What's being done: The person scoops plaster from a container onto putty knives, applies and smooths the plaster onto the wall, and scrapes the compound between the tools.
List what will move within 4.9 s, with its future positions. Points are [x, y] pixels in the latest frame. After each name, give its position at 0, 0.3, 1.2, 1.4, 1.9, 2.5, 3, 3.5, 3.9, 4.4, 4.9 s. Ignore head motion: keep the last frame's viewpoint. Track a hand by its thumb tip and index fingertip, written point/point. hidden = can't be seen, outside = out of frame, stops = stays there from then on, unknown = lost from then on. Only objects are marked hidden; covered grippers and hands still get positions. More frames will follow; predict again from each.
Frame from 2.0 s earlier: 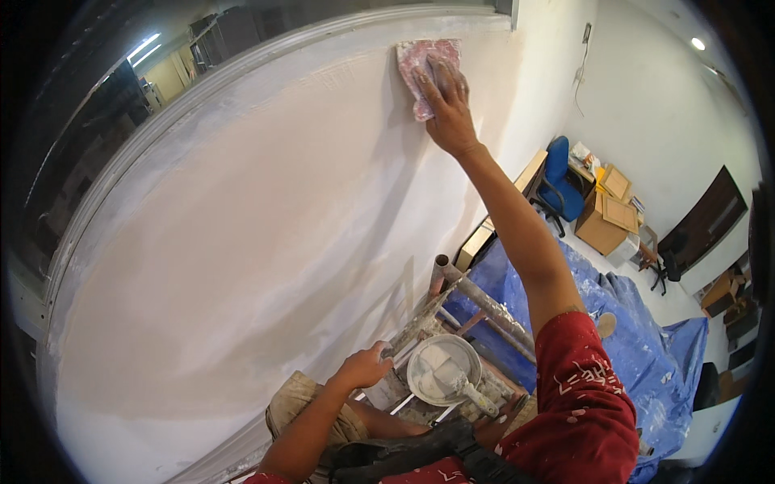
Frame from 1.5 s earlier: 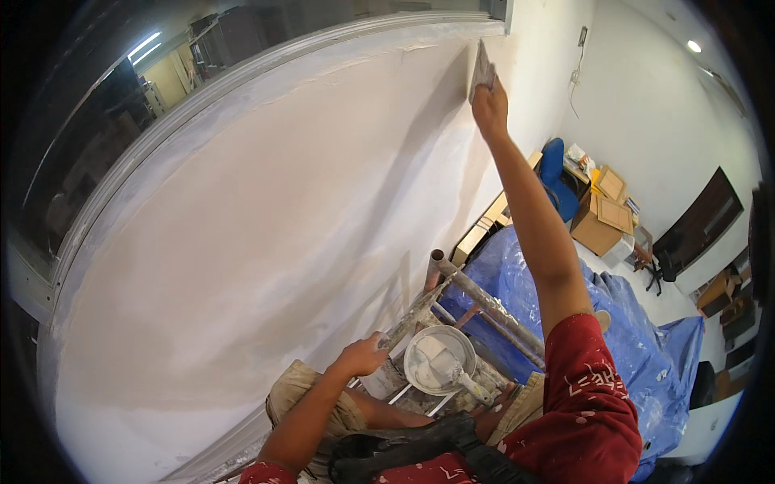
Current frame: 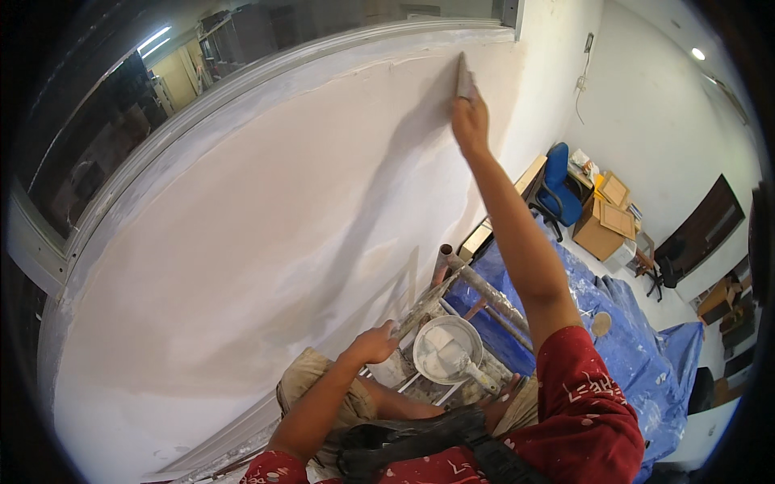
wide red putty knife: [464, 80] [345, 196] [458, 152] [484, 88] [413, 150] [236, 291] [520, 309] [597, 366] [621, 383] [652, 327] [679, 248]
round plaster container with scoop: [447, 350] [447, 350] [447, 350] [447, 350] [447, 350] [447, 350] [447, 350] [444, 349] [351, 354] [246, 453] [277, 482]
left hand: [393, 341]/[391, 326] [390, 345]/[389, 325] [388, 346]/[388, 330] [392, 343]/[390, 328] [391, 342]/[387, 325] [394, 339]/[388, 318] [402, 324]/[398, 329] [412, 340]/[406, 341] [288, 332]/[294, 339] [224, 457]/[233, 461] outside/[256, 481]
right hand: [454, 106]/[462, 79] [372, 225]/[352, 187] [465, 162]/[457, 137] [476, 108]/[480, 83] [415, 188]/[409, 162] [278, 317]/[252, 283] [544, 319]/[530, 301] [613, 379]/[610, 362] [629, 397]/[628, 386] [605, 386]/[606, 384] [694, 231]/[680, 220]

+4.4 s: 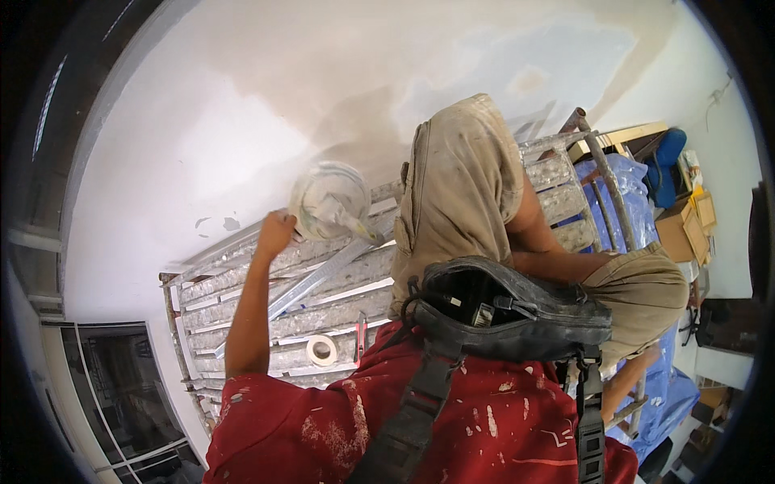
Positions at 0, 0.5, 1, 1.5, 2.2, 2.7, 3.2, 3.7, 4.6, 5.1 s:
wide red putty knife: [721, 276] hidden [683, 90] [673, 23] [653, 97] [612, 108] [540, 125] [475, 145] [547, 119] [555, 121]
round plaster container with scoop: [331, 201] [343, 254] stops
small square metal scraper: [514, 168] [514, 168] [514, 168] [514, 168] [514, 168] [514, 168] [514, 168] [501, 176] [564, 128] [569, 125]
left hand: [291, 214]/[298, 224] [300, 270]/[303, 266] [340, 303]/[331, 309] [345, 308]/[331, 317] [312, 338]/[306, 354] [309, 340]/[298, 359] [467, 203]/[458, 189] [490, 161]/[483, 158] [563, 142]/[549, 134] [570, 145]/[561, 134]

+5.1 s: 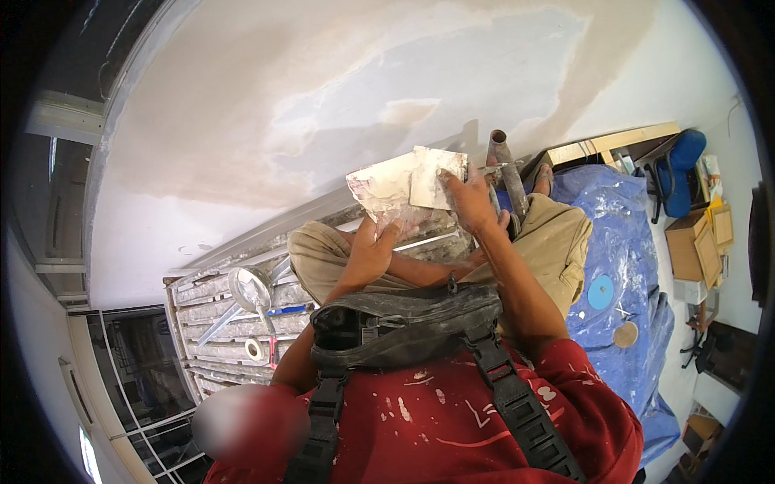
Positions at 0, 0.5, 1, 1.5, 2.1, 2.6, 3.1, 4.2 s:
wide red putty knife: [385, 191] [364, 190] [384, 179] [370, 161] [349, 161] [345, 171] [345, 172] [381, 154]
small square metal scraper: [437, 178] [396, 194] [456, 169] [450, 145] [428, 159] [429, 150] [421, 147] [422, 221]
left hand: [398, 222]/[401, 201] [399, 229]/[398, 209] [388, 208]/[385, 189] [328, 168]/[341, 153] [336, 172]/[339, 153] [320, 182]/[329, 162] [321, 187]/[331, 170] [363, 176]/[367, 157]
right hand: [442, 173]/[444, 162] [403, 187]/[413, 171] [468, 166]/[468, 152] [461, 162]/[453, 138] [441, 185]/[425, 155] [443, 168]/[422, 136] [435, 165]/[421, 138] [423, 211]/[430, 180]

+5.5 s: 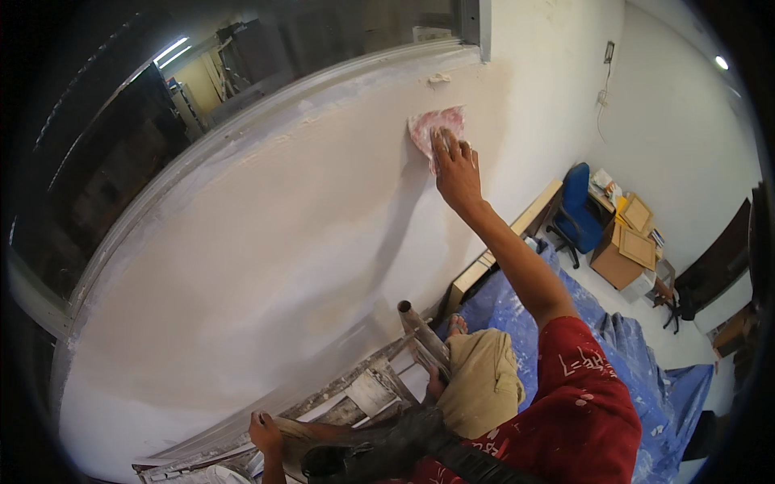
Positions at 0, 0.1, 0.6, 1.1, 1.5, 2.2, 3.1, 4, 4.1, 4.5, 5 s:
wide red putty knife: [436, 131] [448, 154] [437, 132] [446, 108] [454, 106] [407, 134] [466, 110] [444, 134] [455, 164] [434, 116] [428, 112]
right hand: [445, 164]/[437, 132] [469, 174]/[459, 144] [446, 156]/[436, 127] [453, 134]/[446, 106] [453, 137]/[446, 100] [426, 156]/[416, 122] [470, 134]/[454, 104] [452, 163]/[429, 141] [468, 182]/[446, 160] [435, 146]/[422, 118] [428, 144]/[409, 119]

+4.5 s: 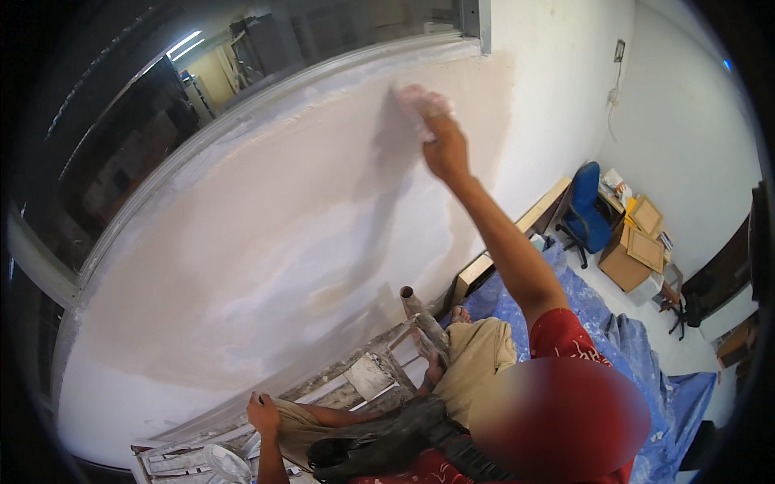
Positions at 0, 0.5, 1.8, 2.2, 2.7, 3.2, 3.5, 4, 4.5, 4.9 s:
wide red putty knife: [423, 106] [418, 103] [405, 177] [440, 89] [391, 112] [449, 123] [331, 166] [412, 115] [428, 97] [338, 177]
right hand: [424, 135]/[411, 108] [418, 134]/[399, 109] [412, 194]/[386, 175] [423, 116]/[430, 86] [395, 147]/[373, 119] [444, 146]/[438, 111] [347, 194]/[326, 161] [417, 146]/[395, 124] [422, 123]/[426, 91] [346, 203]/[326, 177]

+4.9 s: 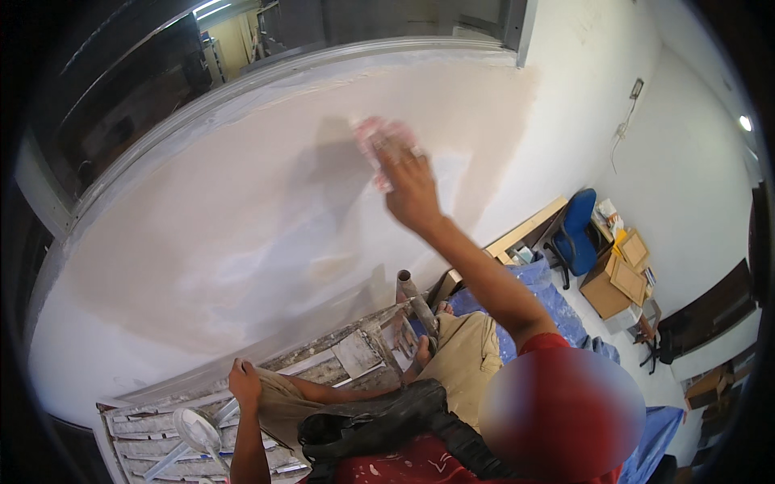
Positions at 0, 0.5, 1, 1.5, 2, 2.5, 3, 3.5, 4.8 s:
wide red putty knife: [385, 145] [432, 163] [321, 132] [386, 113] [472, 101] [289, 191] [357, 189] [192, 211] [178, 259]
right hand: [385, 172]/[375, 142] [433, 185]/[426, 154] [330, 167]/[332, 128] [380, 151]/[365, 118] [460, 121]/[471, 97] [298, 215]/[275, 183] [373, 211]/[352, 183] [224, 230]/[210, 192] [215, 276]/[188, 240]

